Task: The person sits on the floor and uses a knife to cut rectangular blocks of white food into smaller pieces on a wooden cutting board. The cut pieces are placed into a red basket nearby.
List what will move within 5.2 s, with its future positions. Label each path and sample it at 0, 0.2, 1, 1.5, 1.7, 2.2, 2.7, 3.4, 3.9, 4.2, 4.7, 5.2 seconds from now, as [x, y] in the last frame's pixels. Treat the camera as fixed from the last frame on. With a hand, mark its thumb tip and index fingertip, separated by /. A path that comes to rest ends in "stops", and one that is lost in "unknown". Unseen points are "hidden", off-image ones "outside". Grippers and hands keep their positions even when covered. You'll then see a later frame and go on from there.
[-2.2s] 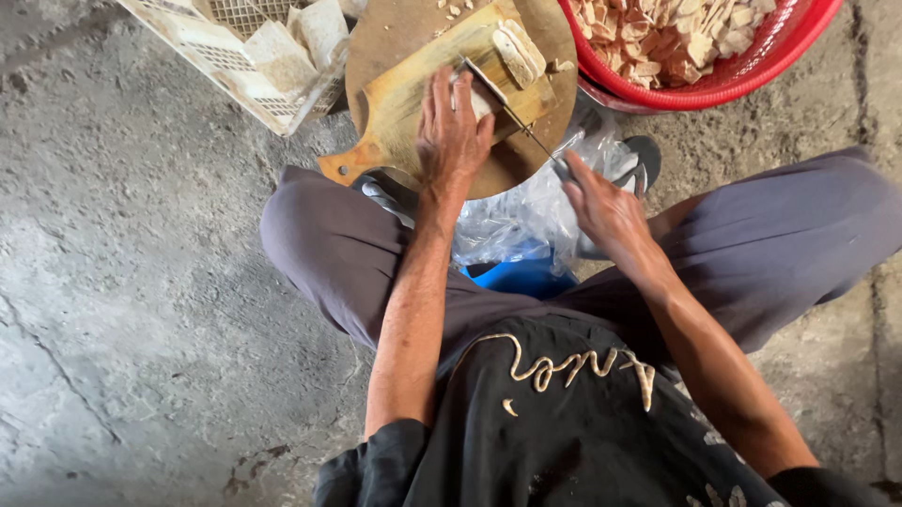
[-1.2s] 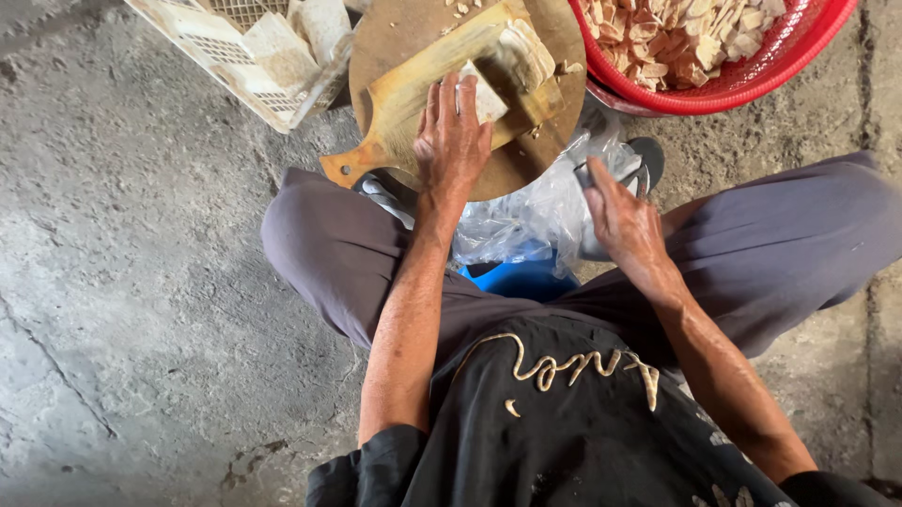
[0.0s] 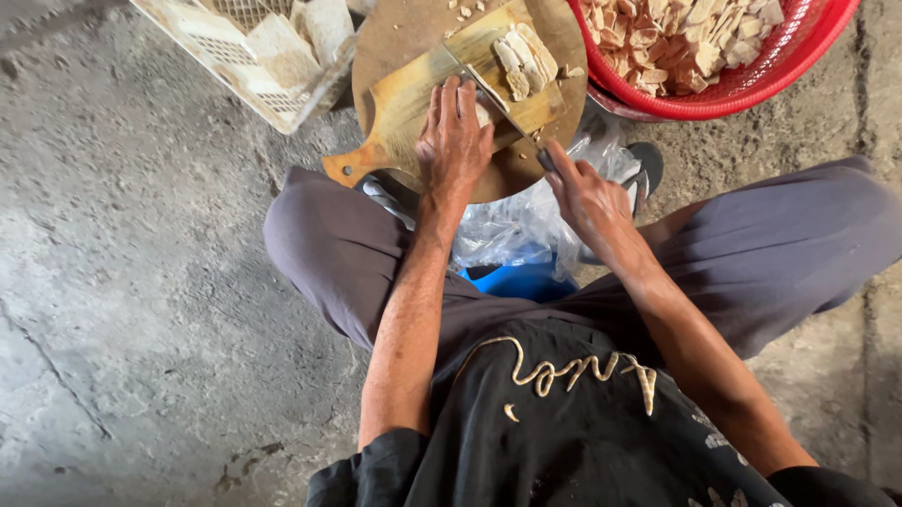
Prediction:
kitchen knife with dark handle: [507, 113] [523, 128] [519, 122] [536, 136] [528, 148] [524, 137] [506, 125] [522, 143] [550, 128] [528, 147] [495, 119] [522, 151]
right hand: [551, 178]/[551, 142] [562, 189]/[562, 153] [566, 182]/[564, 150] [567, 197]/[573, 159] [569, 212]/[573, 172] [561, 191]/[565, 154] [550, 188]/[552, 148] [567, 207]/[567, 171] [588, 191]/[592, 159] [574, 206]/[576, 171] [539, 175]/[539, 139] [570, 208]/[569, 172]

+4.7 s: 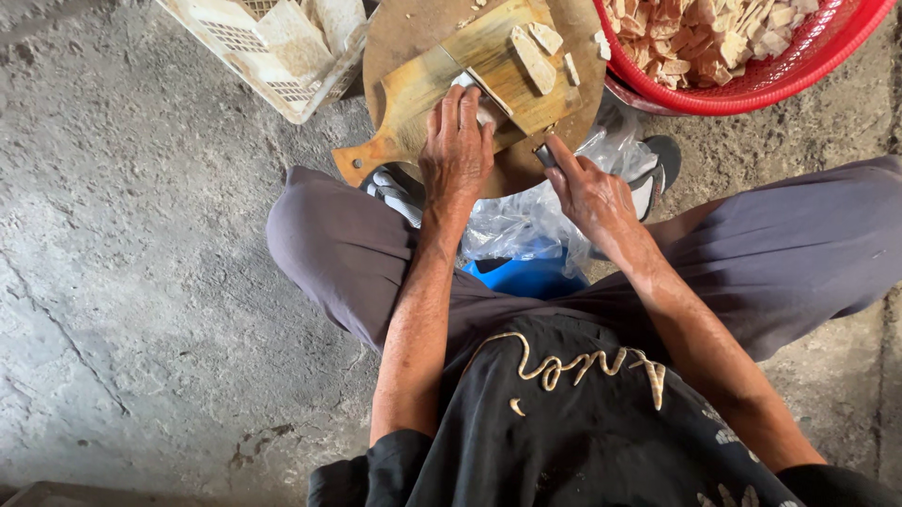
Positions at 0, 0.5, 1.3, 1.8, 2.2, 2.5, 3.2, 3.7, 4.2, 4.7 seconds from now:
kitchen knife with dark handle: [507, 113] [535, 148] [538, 151] [533, 141] [532, 148] [504, 125] [557, 108] [531, 145] [502, 126] [532, 154]
left hand: [492, 127]/[475, 86] [486, 128]/[471, 89] [490, 126]/[470, 87] [492, 124]/[473, 89] [487, 128]/[468, 89] [489, 124]/[469, 91] [481, 116]/[466, 99] [476, 120]/[465, 96] [479, 119]/[467, 97] [471, 118]/[464, 96]
right hand: [551, 172]/[553, 135] [582, 208]/[583, 170] [586, 210]/[586, 173] [579, 198]/[580, 164] [578, 208]/[580, 172] [551, 183]/[551, 147] [599, 163]/[606, 129] [576, 203]/[578, 166] [549, 186]/[550, 148] [586, 223]/[587, 187]

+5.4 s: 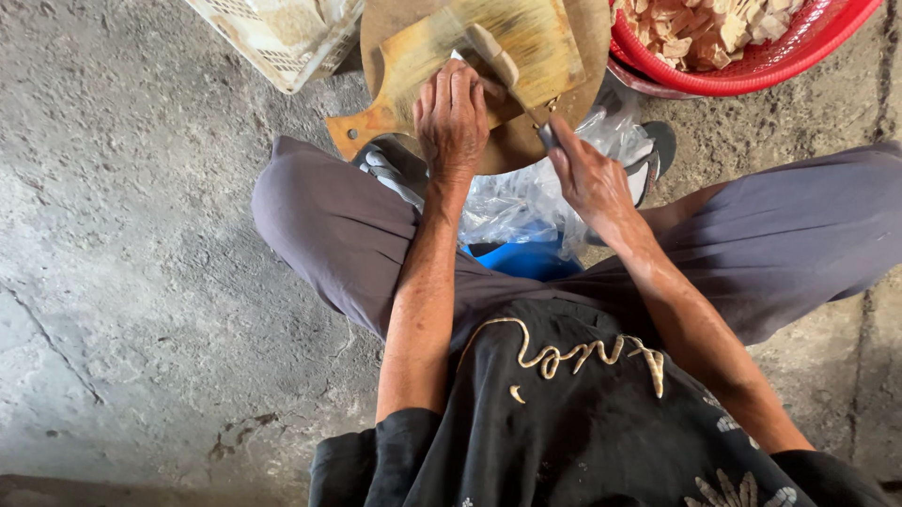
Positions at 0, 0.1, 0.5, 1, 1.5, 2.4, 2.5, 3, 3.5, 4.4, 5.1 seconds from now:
kitchen knife with dark handle: [513, 96] [517, 107] [503, 91] [500, 89] [507, 93] [514, 117] [497, 99] [555, 139] [522, 129] [513, 120] [493, 109]
short white food block: [472, 75] [472, 75] [473, 71] [473, 72] [472, 73] [472, 75] [470, 74] [468, 71] [469, 70] [467, 75] [491, 75]
left hand: [478, 85]/[473, 76] [477, 85]/[472, 73] [481, 87]/[472, 69] [483, 88]/[471, 69] [485, 87]/[469, 65] [478, 96]/[467, 69] [478, 95]/[468, 72] [479, 88]/[470, 76] [470, 97]/[464, 68] [476, 98]/[466, 71] [427, 63]/[424, 59]
right hand: [554, 152]/[557, 115] [563, 164]/[566, 127] [545, 156]/[549, 119] [541, 148]/[544, 111] [554, 152]/[555, 116] [556, 176]/[557, 143] [542, 165]/[545, 128] [601, 209]/[604, 174] [570, 193]/[571, 160] [559, 177]/[561, 145] [541, 180]/[549, 140]

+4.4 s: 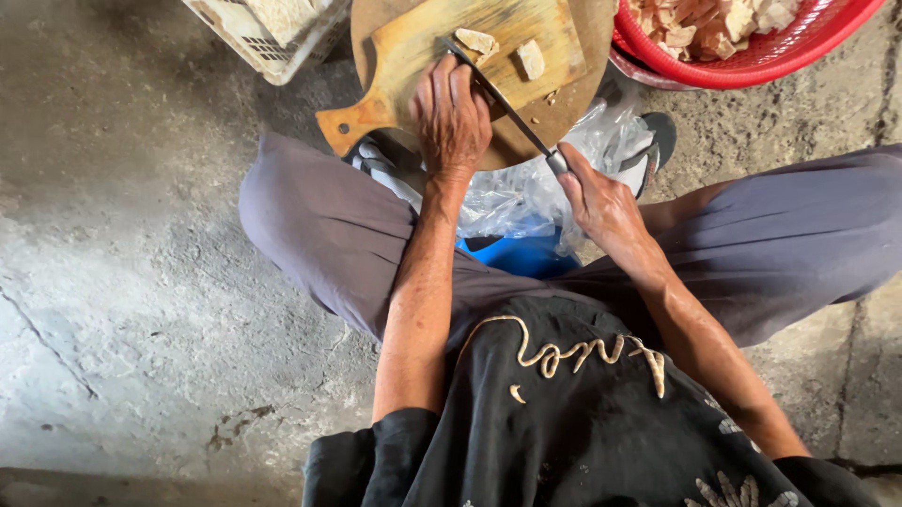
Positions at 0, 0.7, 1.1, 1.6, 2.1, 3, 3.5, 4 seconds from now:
kitchen knife with dark handle: [514, 117] [493, 106] [694, 50] [589, 80] [586, 83] [580, 96] [573, 86] [669, 91]
short white food block: [467, 70] [491, 70] hidden hidden hidden hidden hidden hidden
left hand: [476, 95]/[466, 66] [425, 59]/[422, 55] [451, 43]/[443, 37] outside outside outside unknown
right hand: [562, 175]/[564, 142] [543, 179]/[551, 138] [683, 133]/[711, 91] [615, 162]/[630, 125] [616, 161]/[626, 126] [611, 169]/[623, 132] [600, 165]/[613, 127] [663, 151]/[684, 116]

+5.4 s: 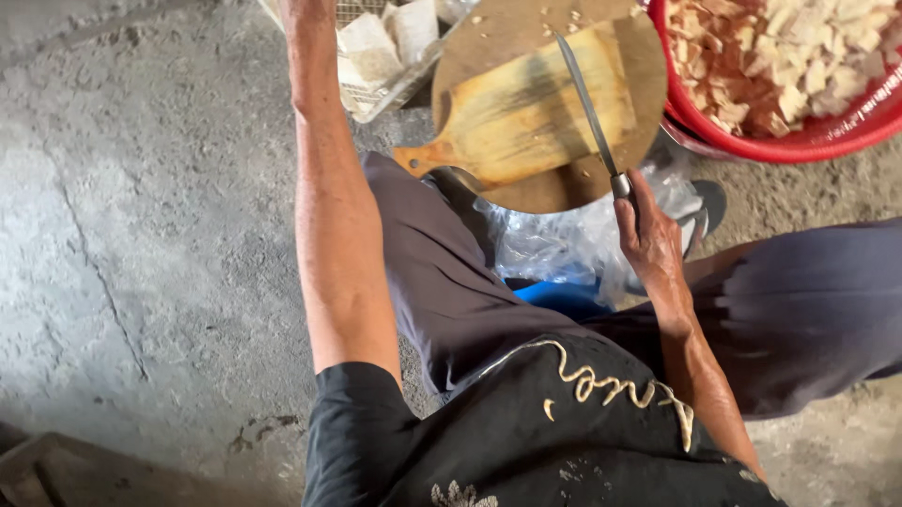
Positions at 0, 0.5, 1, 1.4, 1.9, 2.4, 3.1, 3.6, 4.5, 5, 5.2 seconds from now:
kitchen knife with dark handle: [596, 127] [583, 129] [589, 102] [585, 114] [607, 115] [562, 135] [550, 119] [577, 161] [625, 144] [631, 134] [633, 137]
long white food block: hidden hidden hidden hidden [545, 110] [546, 95] [539, 86] [548, 100] [586, 89] stops
wooden paddle cutting board: [528, 110] [528, 110] [528, 110] [528, 110] [528, 110] [528, 110] [528, 110] [528, 110] [528, 110] [544, 90] [545, 88]
right hand: [622, 204]/[635, 172] [613, 198]/[623, 168] [616, 175]/[621, 150] [612, 183]/[622, 154] [622, 188]/[635, 154] [592, 209]/[604, 175] [580, 188]/[590, 150] [616, 234]/[625, 199] [646, 216]/[655, 189] stops

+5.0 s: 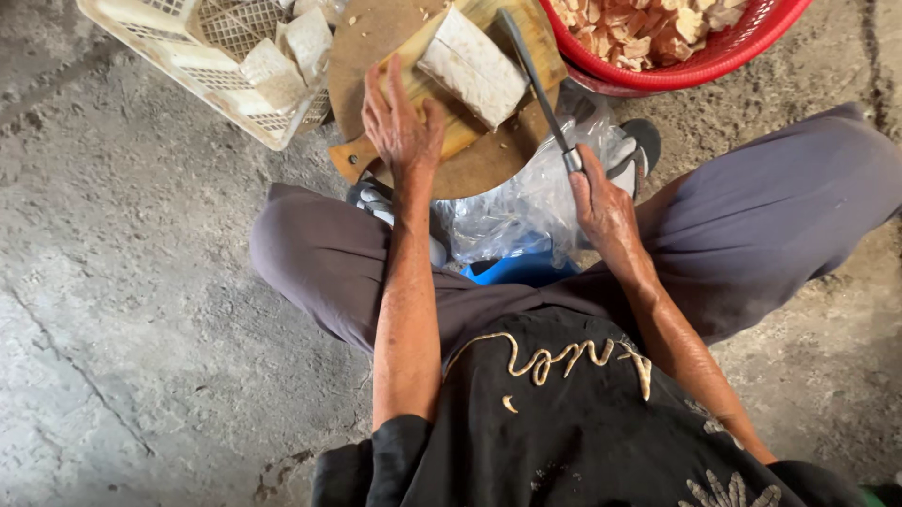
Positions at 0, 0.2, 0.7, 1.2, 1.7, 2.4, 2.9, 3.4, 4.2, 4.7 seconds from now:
kitchen knife with dark handle: [544, 101] [547, 104] [553, 107] [555, 110] [548, 119] [544, 109] [529, 90] [536, 99] [530, 103] [542, 99]
long white food block: [472, 68] [472, 68] [485, 73] [492, 73] [466, 65] [465, 66] [462, 65] [458, 65] [456, 72] [453, 71]
left hand: [424, 101]/[394, 59] [417, 111]/[393, 61] [485, 118]/[518, 57] [496, 101]/[480, 31] [488, 95]/[480, 33] [485, 93]/[478, 35] [491, 95]/[477, 36] [486, 91]/[473, 38] [486, 94]/[471, 46] [489, 96]/[469, 47]
right hand: [576, 175]/[585, 144] [577, 177]/[585, 146] [586, 178]/[593, 146] [579, 188]/[592, 149] [580, 192]/[589, 150] [578, 181]/[587, 141] [560, 162]/[569, 122] [567, 172]/[574, 130] [564, 172]/[572, 131] [578, 176]/[587, 137]

